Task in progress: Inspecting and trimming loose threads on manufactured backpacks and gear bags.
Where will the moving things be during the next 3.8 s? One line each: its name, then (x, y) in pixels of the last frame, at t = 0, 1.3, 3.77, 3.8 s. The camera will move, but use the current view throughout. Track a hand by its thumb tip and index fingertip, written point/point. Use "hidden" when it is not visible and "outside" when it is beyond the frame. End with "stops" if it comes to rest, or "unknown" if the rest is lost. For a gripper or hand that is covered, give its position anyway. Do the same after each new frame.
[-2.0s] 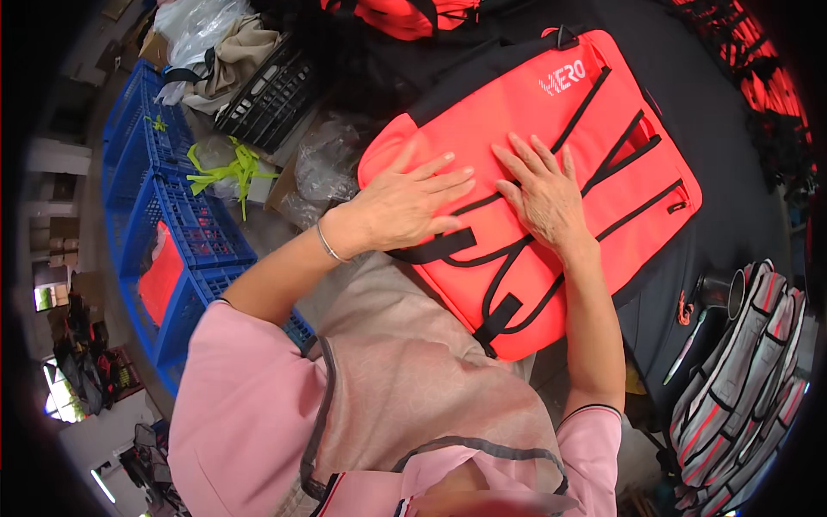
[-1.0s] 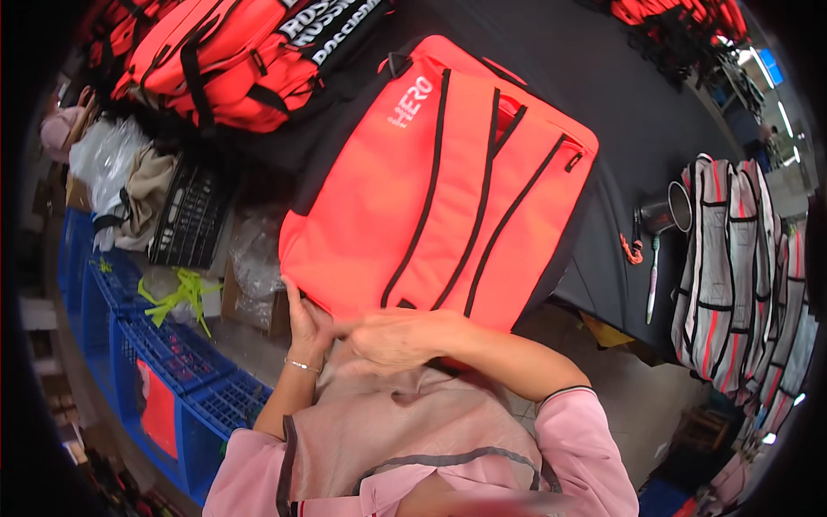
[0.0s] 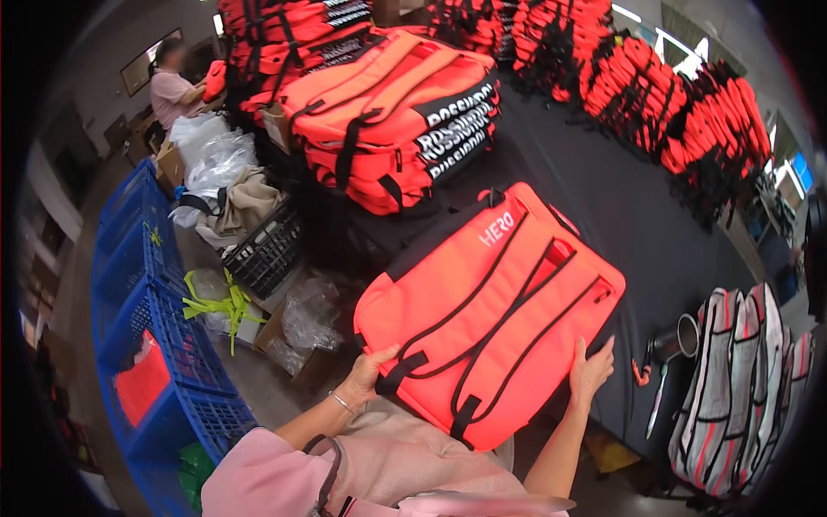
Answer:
neon red HERO backpack: (491, 317) (376, 92) (400, 53) (400, 53)
left hand: (395, 345)/(405, 339) (282, 90)/(289, 90) (443, 174)/(454, 166) (447, 179)/(456, 170)
right hand: (580, 343)/(615, 338) (466, 81)/(474, 84) (770, 398)/(772, 398) (772, 397)/(774, 398)

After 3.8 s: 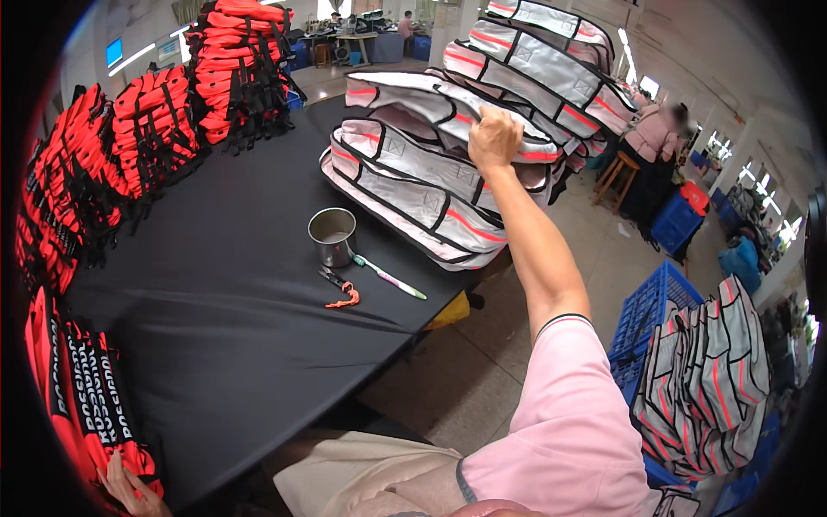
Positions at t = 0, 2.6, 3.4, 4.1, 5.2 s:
inside-out bag with pale pink lining: (446, 111) (203, 95) (213, 324) (223, 322) (104, 367)
left hand: (124, 464)/(117, 453) (231, 428)/(229, 418) (220, 393)/(197, 401) (267, 382)/(235, 359) unknown
right hand: (476, 118)/(478, 115) (259, 7)/outside (261, 416)/(241, 402) (328, 322)/(321, 316) (263, 333)/(258, 332)

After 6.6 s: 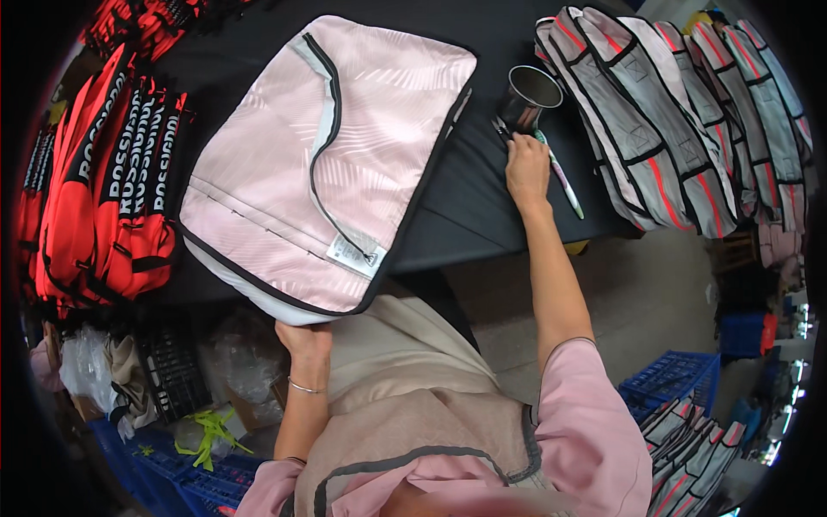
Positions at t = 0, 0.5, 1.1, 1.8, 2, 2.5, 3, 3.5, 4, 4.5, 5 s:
inside-out bag with pale pink lining: (329, 168) (323, 175) (297, 185) (296, 200) (297, 200) (291, 205) (293, 208) (299, 208) (297, 205) (215, 186) (252, 163)
thread snips with orange cord: (505, 133) (496, 169) (300, 235) (319, 262) (322, 252) (286, 305) (288, 306) (294, 302) (322, 321) (154, 244) (291, 146)
left hand: (279, 292)/(288, 274) (252, 312)/(273, 298) (288, 293)/(278, 282) (296, 286)/(299, 294) (293, 284)/(304, 295) (300, 288)/(312, 295) (301, 288)/(313, 296) (303, 287)/(316, 294) (290, 305)/(327, 283) (295, 231)/(282, 204) (215, 267)/(201, 227)
right hand: (515, 141)/(518, 134) (500, 165)/(499, 154) (316, 222)/(320, 203) (340, 248)/(341, 236) (337, 241)/(340, 237) (328, 288)/(322, 268) (330, 287)/(323, 271) (329, 277)/(333, 270) (365, 290)/(344, 282) (213, 217)/(236, 217) (314, 135)/(318, 121)

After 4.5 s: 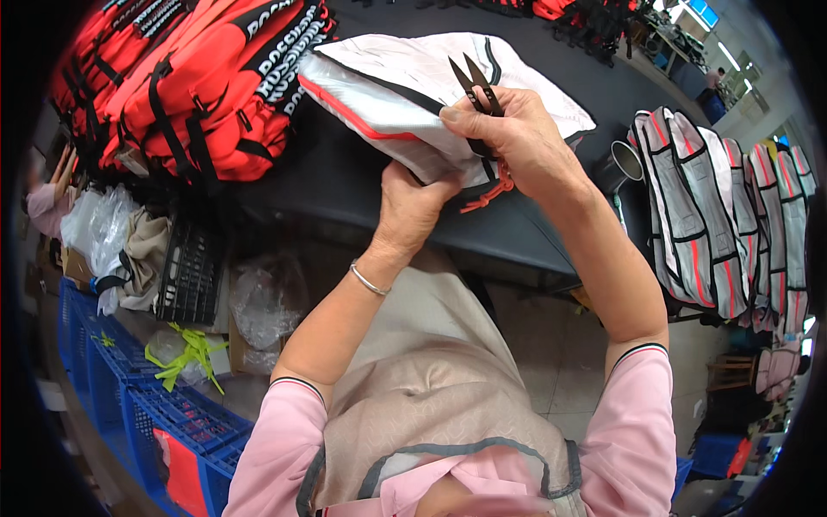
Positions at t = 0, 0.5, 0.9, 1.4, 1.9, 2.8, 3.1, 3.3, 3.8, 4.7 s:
inside-out bag with pale pink lining: (433, 103) (446, 111) (468, 116) (459, 122) (478, 150) (501, 163) (505, 164) (498, 166) (483, 178) (433, 189)
thread snips with orange cord: (478, 88) (532, 113) (477, 88) (495, 66) (519, 177) (446, 149) (434, 157) (446, 149) hidden hidden
left hand: (466, 174)/(456, 152) (362, 171)/(366, 134) (394, 148)/(399, 114) (315, 85)/(368, 81) (421, 160)/(433, 151) (429, 180)/(439, 180) (424, 176)/(436, 180) (431, 176)/(435, 189) (397, 218)/(399, 225) (446, 301)/(445, 278)
right hand: (447, 117)/(453, 131) (510, 118)/(510, 110) (460, 94)/(452, 75) (461, 76)/(472, 79) (505, 180)/(500, 162) (447, 159)/(448, 145) (439, 160)/(441, 146) (450, 153)/(447, 142) (535, 89)/(533, 88) (449, 37)/(452, 41)

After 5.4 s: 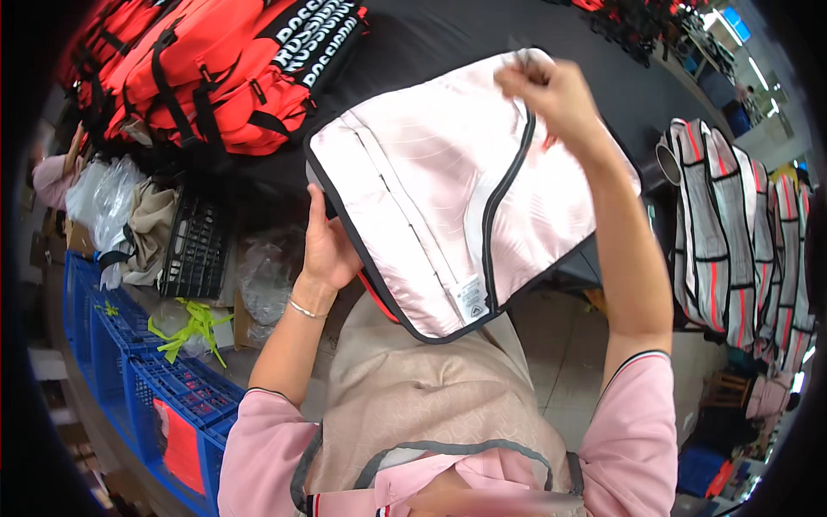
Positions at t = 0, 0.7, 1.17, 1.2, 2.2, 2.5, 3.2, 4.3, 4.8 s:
inside-out bag with pale pink lining: (465, 194) (471, 184) (474, 196) (473, 196) (466, 209) stops
thread snips with orange cord: (530, 67) (490, 203) (520, 183) (519, 179) (403, 206) (402, 206) (406, 193) (432, 235) (432, 236)
left hand: (312, 184)/(378, 180) (326, 133)/(338, 147) (335, 228)/(347, 214) (336, 236)/(345, 219) (368, 209)/(383, 202) (369, 212)/(384, 203) (367, 213)/(383, 205) (398, 243)/(416, 235) (399, 244)/(418, 237)
right hand: (501, 80)/(500, 82) (473, 208)/(471, 179) (497, 192)/(491, 179) (498, 188)/(492, 178) (410, 218)/(414, 201) (410, 217)/(415, 201) (386, 203)/(405, 173) (432, 245)/(446, 230) (434, 244)/(446, 232)

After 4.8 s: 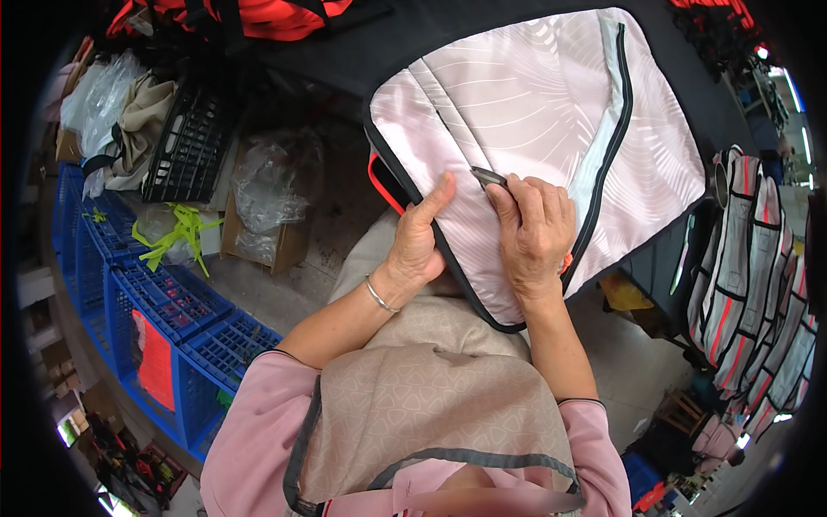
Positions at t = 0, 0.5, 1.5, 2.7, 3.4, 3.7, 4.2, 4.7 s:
thread snips with orange cord: (491, 178) (532, 173) (492, 176) (542, 193) (514, 228) (515, 229) (547, 197) (547, 190)
left hand: (448, 177)/(467, 172) (446, 173)/(466, 169) (442, 168)/(461, 164) (478, 214)/(480, 202) (479, 212)/(484, 203) (479, 212)/(484, 203) (462, 162)/(468, 157) (475, 204)/(474, 191)
right hand: (490, 189)/(511, 179) (510, 182)/(530, 178) (490, 187)/(513, 175) (533, 193)/(546, 192) (509, 235)/(532, 231) (512, 235)/(534, 231) (542, 201)/(552, 202) (538, 194)/(549, 191)

